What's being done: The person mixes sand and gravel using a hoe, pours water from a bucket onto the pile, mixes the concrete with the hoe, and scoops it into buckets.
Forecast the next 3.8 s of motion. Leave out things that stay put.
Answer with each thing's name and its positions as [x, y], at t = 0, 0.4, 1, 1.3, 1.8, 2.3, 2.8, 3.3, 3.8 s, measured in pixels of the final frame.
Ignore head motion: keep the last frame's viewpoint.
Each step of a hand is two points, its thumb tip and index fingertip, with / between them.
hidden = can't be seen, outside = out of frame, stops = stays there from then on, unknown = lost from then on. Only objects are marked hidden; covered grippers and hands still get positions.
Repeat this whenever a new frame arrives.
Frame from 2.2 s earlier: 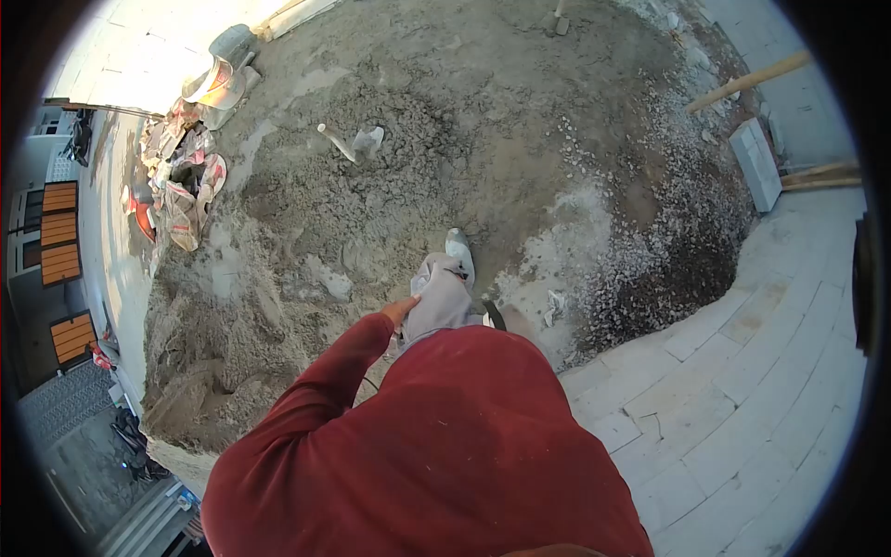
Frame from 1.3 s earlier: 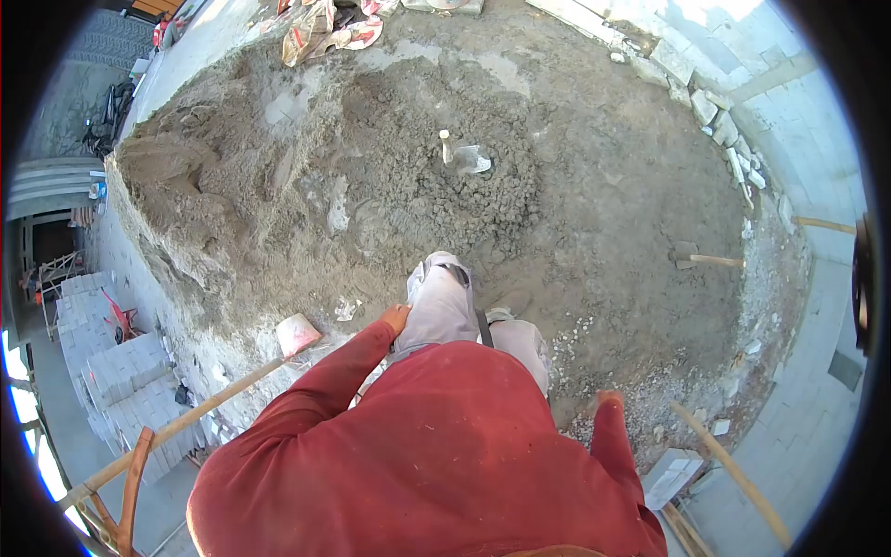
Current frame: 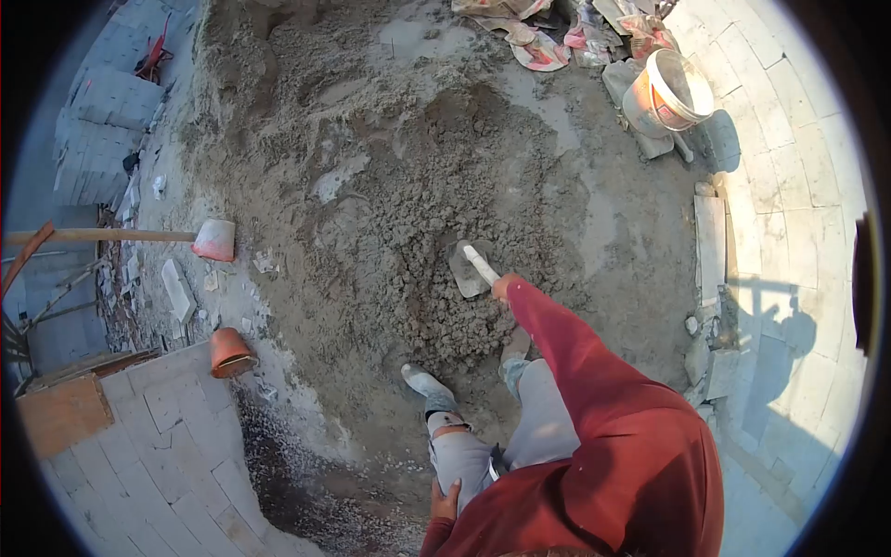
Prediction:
hoe with short white handle: [477, 265] [507, 184] [462, 59] [462, 59] [462, 59] [462, 59] hidden hidden hidden
hoe with long wooden handle: [545, 516] [545, 516] [545, 516] [545, 516] [542, 518] [530, 514] [518, 438] [363, 303] [488, 410]
left hand: [456, 482]/[439, 475] [457, 489]/[458, 483] [427, 490]/[423, 482] [427, 509]/[423, 496] [421, 540]/[413, 525] [504, 552]/[500, 538] [546, 516]/[543, 507] [385, 319]/[385, 322] [502, 427]/[499, 427]
right hand: [490, 287]/[494, 287] [530, 260]/[533, 260] [639, 347]/[647, 341] [542, 539]/[544, 533] [565, 554]/[567, 553] [533, 553]/[534, 553] [545, 553]/[550, 544] [412, 387]/[416, 379] [518, 475]/[525, 466]

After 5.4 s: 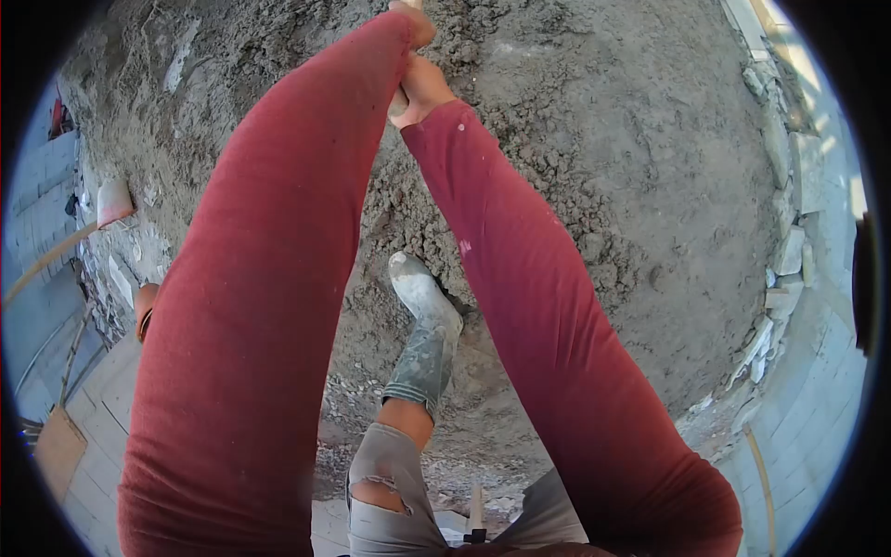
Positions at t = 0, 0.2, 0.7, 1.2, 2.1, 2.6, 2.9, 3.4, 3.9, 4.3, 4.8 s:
hoe with long wooden handle: [411, 11] [465, 62] [595, 337] [396, 67] [580, 352] [354, 249] [528, 358] [486, 306] [259, 280] [440, 392] [395, 452]
left hand: [427, 41]/[419, 21] [474, 89]/[457, 95] [623, 412]/[602, 389] [412, 89]/[371, 72] [623, 448]/[606, 421] [382, 257]/[363, 256] [565, 375]/[538, 371] [545, 382]/[526, 364] [287, 282]/[268, 284] [467, 381]/[445, 382] [429, 458]/[415, 456]
right hand: [388, 45]/[369, 50] [461, 158]/[458, 161] [601, 485]/[600, 474] [385, 172]/[385, 171] [608, 498]/[608, 480] [389, 349]/[391, 347] [575, 457]/[576, 450] [575, 443]/[571, 426] [304, 368]/[307, 367] [509, 478]/[513, 470] [508, 507]/[502, 493]

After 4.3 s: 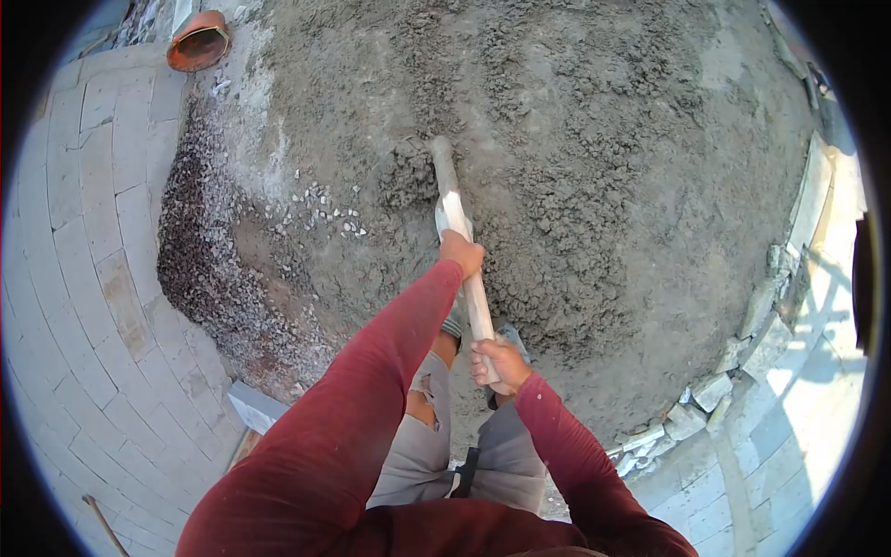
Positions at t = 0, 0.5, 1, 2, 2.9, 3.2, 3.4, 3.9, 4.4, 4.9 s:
hoe with long wooden handle: [458, 230] [382, 252] [431, 320] [485, 100] [604, 317] [551, 415] [531, 438] [349, 498] hidden hidden
left hand: [475, 245]/[451, 236] [414, 276]/[397, 268] [455, 335]/[445, 328] [503, 132]/[474, 113] [608, 343]/[601, 341] [549, 463]/[548, 457] [550, 512]/[563, 502] outside unknown
right hand: [474, 342]/[476, 340] [437, 386]/[434, 370] [485, 423]/[484, 407] [468, 168]/[468, 167] [543, 417]/[559, 412] [502, 513]/[515, 510] [531, 509]/[547, 506] [539, 544]/[565, 530] [702, 510]/[764, 455] unknown

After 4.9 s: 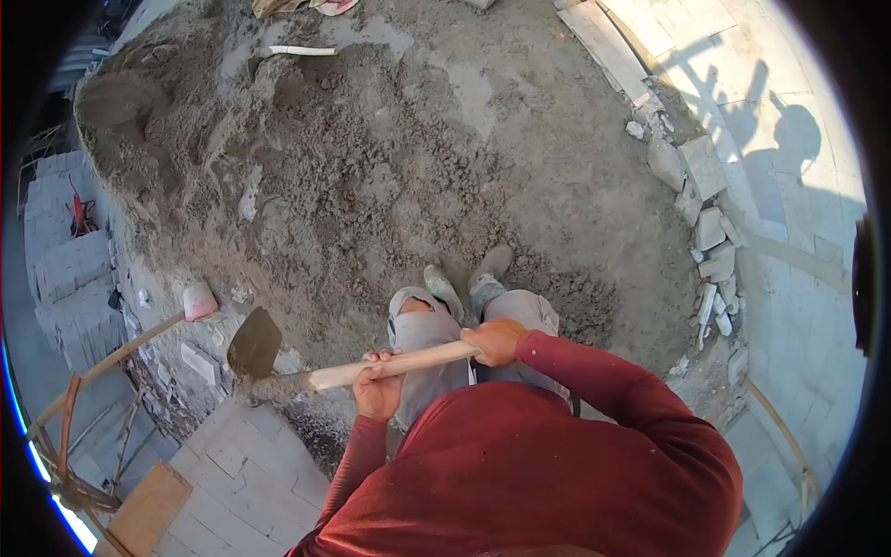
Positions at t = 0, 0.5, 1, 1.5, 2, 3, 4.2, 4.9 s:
hoe with long wooden handle: [355, 372] [445, 84] [502, 162] [529, 162] [537, 200] [433, 159] [340, 223] [443, 282]
left hand: [381, 367]/[375, 358] [457, 91]/[451, 91] [511, 197]/[497, 188] [534, 188]/[525, 181] [536, 227]/[523, 212] [438, 174]/[422, 167] [351, 228]/[347, 230] [472, 295]/[466, 293]
right hand: [480, 353]/[473, 338] [442, 130]/[442, 129] [502, 216]/[502, 217] [513, 229]/[513, 225] [521, 256]/[520, 256] [436, 201]/[437, 201] [355, 259]/[356, 258] [508, 332]/[504, 323]

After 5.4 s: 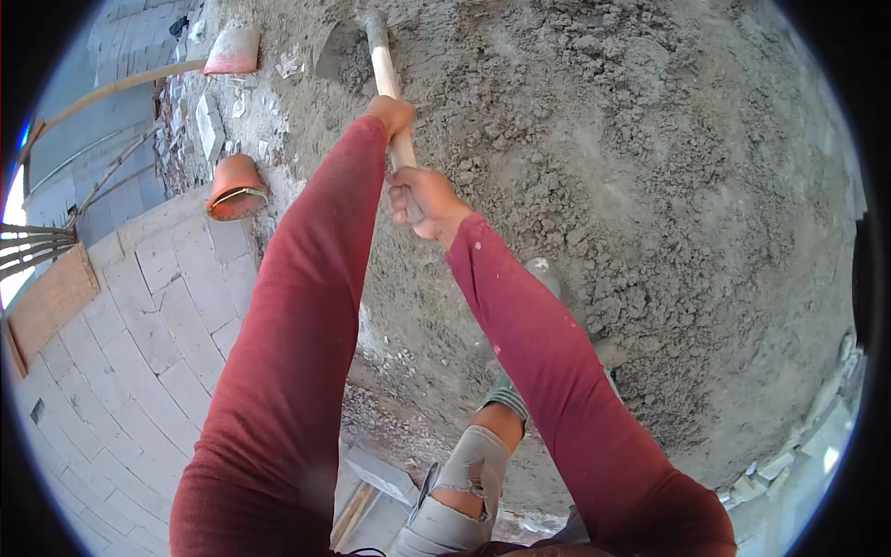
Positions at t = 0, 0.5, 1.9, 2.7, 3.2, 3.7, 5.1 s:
hoe with long wooden handle: [388, 88] [610, 309] [703, 279] [696, 404] [694, 435] [665, 470] [583, 512]
left hand: [413, 110]/[402, 114] [639, 367]/[617, 352] [709, 383]/[693, 354] [680, 441]/[668, 426] [669, 437]/[665, 433] [659, 461]/[654, 458] [589, 541]/[589, 533]
right hand: [388, 172]/[391, 175] [610, 471]/[610, 461] [637, 474]/[646, 442] [639, 508]/[638, 505] [631, 507]/[626, 508] [611, 524]/[611, 516] outside

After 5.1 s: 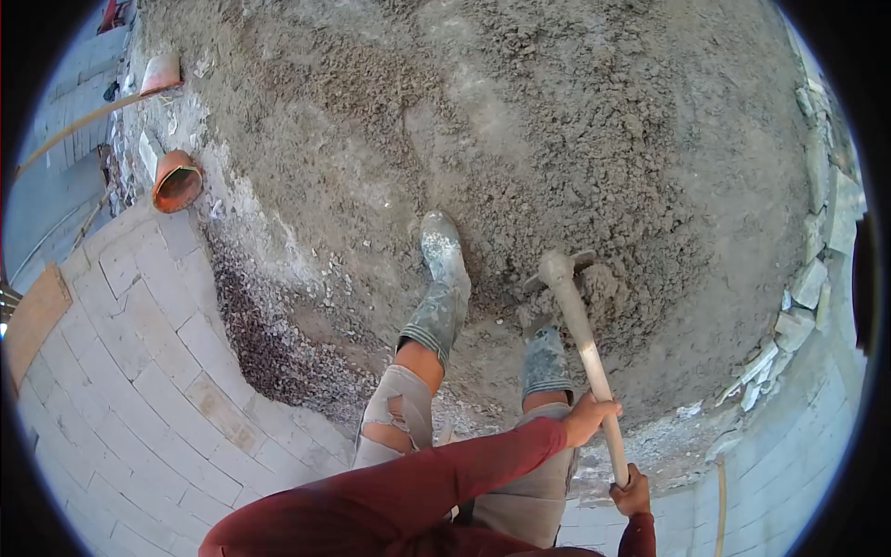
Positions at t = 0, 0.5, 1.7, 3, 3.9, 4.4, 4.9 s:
hoe with long wooden handle: [592, 365] [333, 96] [653, 85] [598, 415] [429, 507] [500, 538] [554, 538]
left hand: [618, 398]/[613, 389] [354, 111]/[326, 108] [644, 119]/[612, 86] [614, 479]/[616, 469] [404, 501]/[408, 501] [482, 534]/[485, 536] [542, 537]/[544, 538]
right hand: [616, 485]/[619, 475] [331, 167]/[334, 169] [632, 164]/[629, 161] [576, 496]/[588, 495] [678, 513]/[679, 513] [573, 548]/[575, 538] [643, 535]/[650, 525]

